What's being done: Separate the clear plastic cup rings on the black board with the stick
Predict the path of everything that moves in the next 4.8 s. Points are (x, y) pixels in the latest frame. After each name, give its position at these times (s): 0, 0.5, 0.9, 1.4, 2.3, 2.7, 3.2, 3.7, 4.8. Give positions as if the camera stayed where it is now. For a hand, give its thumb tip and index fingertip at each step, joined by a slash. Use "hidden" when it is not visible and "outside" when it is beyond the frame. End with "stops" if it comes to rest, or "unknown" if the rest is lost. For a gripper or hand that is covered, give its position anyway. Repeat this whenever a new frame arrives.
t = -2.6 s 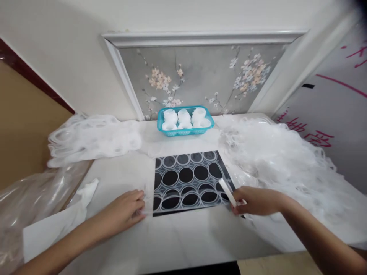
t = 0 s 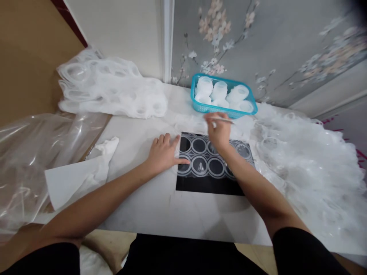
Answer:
white stick tool: (221, 120) (223, 146) (204, 170) (237, 149) (247, 152) (243, 165) (296, 154) (277, 155) (279, 180)
translucent sheet of plastic rings: (211, 153) (215, 155) (216, 156) (219, 151) (214, 150) (214, 149) (218, 149) (217, 149) (216, 152)
left hand: (189, 163)/(178, 136) (196, 168)/(192, 146) (195, 171)/(192, 147) (209, 173)/(207, 154) (232, 175)/(226, 158) (233, 179)/(225, 159) (244, 175)/(240, 158) (245, 175)/(242, 158) (247, 198)/(246, 176)
right hand: (206, 125)/(201, 125) (206, 148)/(201, 150) (203, 153)/(198, 151) (222, 151)/(216, 155) (240, 152)/(232, 154) (239, 151)/(234, 151) (277, 147)/(265, 150) (256, 153)/(247, 154) (262, 175)/(251, 174)

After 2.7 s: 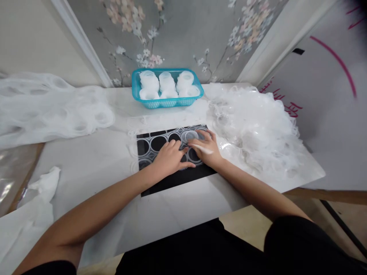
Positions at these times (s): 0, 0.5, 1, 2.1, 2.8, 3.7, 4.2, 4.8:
white stick tool: (202, 149) (239, 124) (225, 129) (231, 151) (281, 127) (222, 160) (218, 165) (210, 155)
left hand: (195, 165)/(187, 149) (205, 158)/(200, 143) (206, 157)/(202, 142) (211, 178)/(209, 158) (213, 182)/(210, 158) (195, 185)/(193, 162) (194, 186)/(192, 165) (197, 190)/(193, 166)
right hand: (195, 137)/(191, 139) (223, 123)/(217, 128) (209, 134)/(204, 137) (216, 153)/(211, 154) (250, 129)/(235, 127) (206, 159)/(202, 165) (202, 165)/(197, 166) (212, 149)/(206, 146)

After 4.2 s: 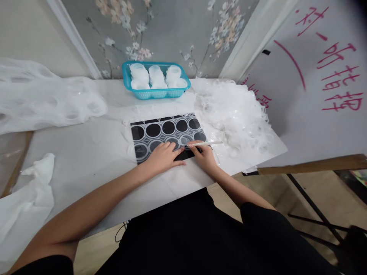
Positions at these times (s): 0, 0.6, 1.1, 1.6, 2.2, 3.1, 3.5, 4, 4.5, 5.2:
white stick tool: (204, 144) (197, 138) (190, 143) (189, 142) (189, 142) (176, 140) (178, 145) (174, 165) (160, 136) (161, 138)
left hand: (185, 164)/(183, 149) (187, 167)/(183, 149) (176, 172)/(172, 154) (176, 169)/(173, 154) (176, 168)/(173, 154) (161, 180)/(157, 160) (161, 176)/(158, 157) (163, 178)/(159, 158) (161, 185)/(153, 160) (159, 177)/(148, 158)
right hand: (191, 145)/(187, 147) (199, 132)/(194, 131) (176, 148)/(172, 149) (177, 147)/(175, 153) (178, 149)/(174, 152) (161, 149)/(159, 153) (162, 153)/(157, 154) (161, 152)/(158, 153) (146, 147)/(144, 151) (148, 151)/(146, 154)

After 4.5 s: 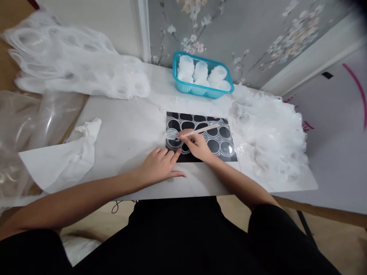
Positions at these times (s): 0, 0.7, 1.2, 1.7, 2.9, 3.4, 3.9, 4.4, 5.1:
white stick tool: (198, 131) (196, 134) (243, 102) (284, 126) (180, 164) (206, 144) (202, 151) (229, 142) (257, 116)
left hand: (185, 176)/(180, 151) (183, 169)/(174, 148) (180, 166)/(174, 149) (172, 150)/(164, 150) (175, 164)/(165, 162) (182, 170)/(181, 155) (184, 170)/(181, 153) (188, 166)/(185, 155) (202, 168)/(194, 152)
right hand: (182, 137)/(178, 141) (181, 142)/(176, 143) (228, 96)/(222, 92) (258, 126)/(251, 126) (173, 149)/(170, 151) (189, 150)/(186, 150) (186, 155)/(182, 154) (214, 140)/(210, 140) (229, 124)/(220, 124)

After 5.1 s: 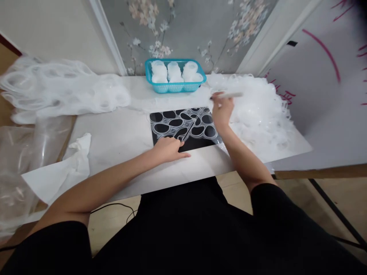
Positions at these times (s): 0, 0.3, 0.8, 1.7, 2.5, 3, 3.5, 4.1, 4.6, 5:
white stick tool: (227, 95) (219, 125) (215, 129) (233, 125) (219, 136) (257, 107) (258, 108) (229, 124) (219, 144) (257, 109)
translucent sheet of plastic rings: (183, 125) (183, 125) (183, 125) (184, 124) (183, 124) (197, 106) (193, 118) (184, 124) (185, 127) (189, 129)
left hand: (191, 155)/(183, 144) (198, 153)/(192, 142) (202, 153)/(196, 140) (212, 150)/(205, 140) (216, 152)/(208, 140) (206, 133)/(201, 122) (184, 126)/(166, 127) (206, 144)/(207, 142) (206, 147)/(206, 150) (213, 165)/(215, 149)
right hand: (205, 110)/(198, 112) (205, 128)/(203, 132) (203, 133)/(200, 136) (221, 126)/(218, 134) (222, 126)/(217, 125) (234, 110)/(230, 114) (236, 115)/(232, 118) (214, 132)/(211, 135) (215, 136)/(211, 138) (245, 107)/(237, 108)

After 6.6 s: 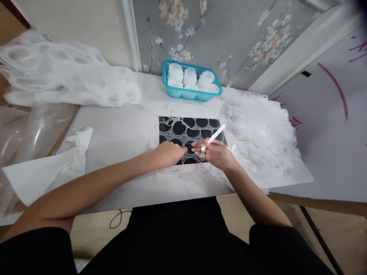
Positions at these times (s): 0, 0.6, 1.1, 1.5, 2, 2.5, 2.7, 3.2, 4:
white stick tool: (213, 137) (207, 137) (175, 130) (176, 132) (189, 129) (181, 132) (179, 132) (180, 132) (178, 155)
left hand: (182, 155)/(181, 154) (180, 147)/(176, 142) (164, 164)/(161, 152) (165, 165)/(161, 152) (166, 164)/(161, 149) (166, 160)/(166, 149) stops
right hand: (205, 143)/(202, 146) (204, 137)/(198, 144) (163, 142)/(162, 145) (163, 144)/(162, 147) (173, 125)/(167, 126) (170, 142)/(166, 144) (167, 142)/(164, 143) (168, 143)/(164, 145) (167, 148)/(162, 149)

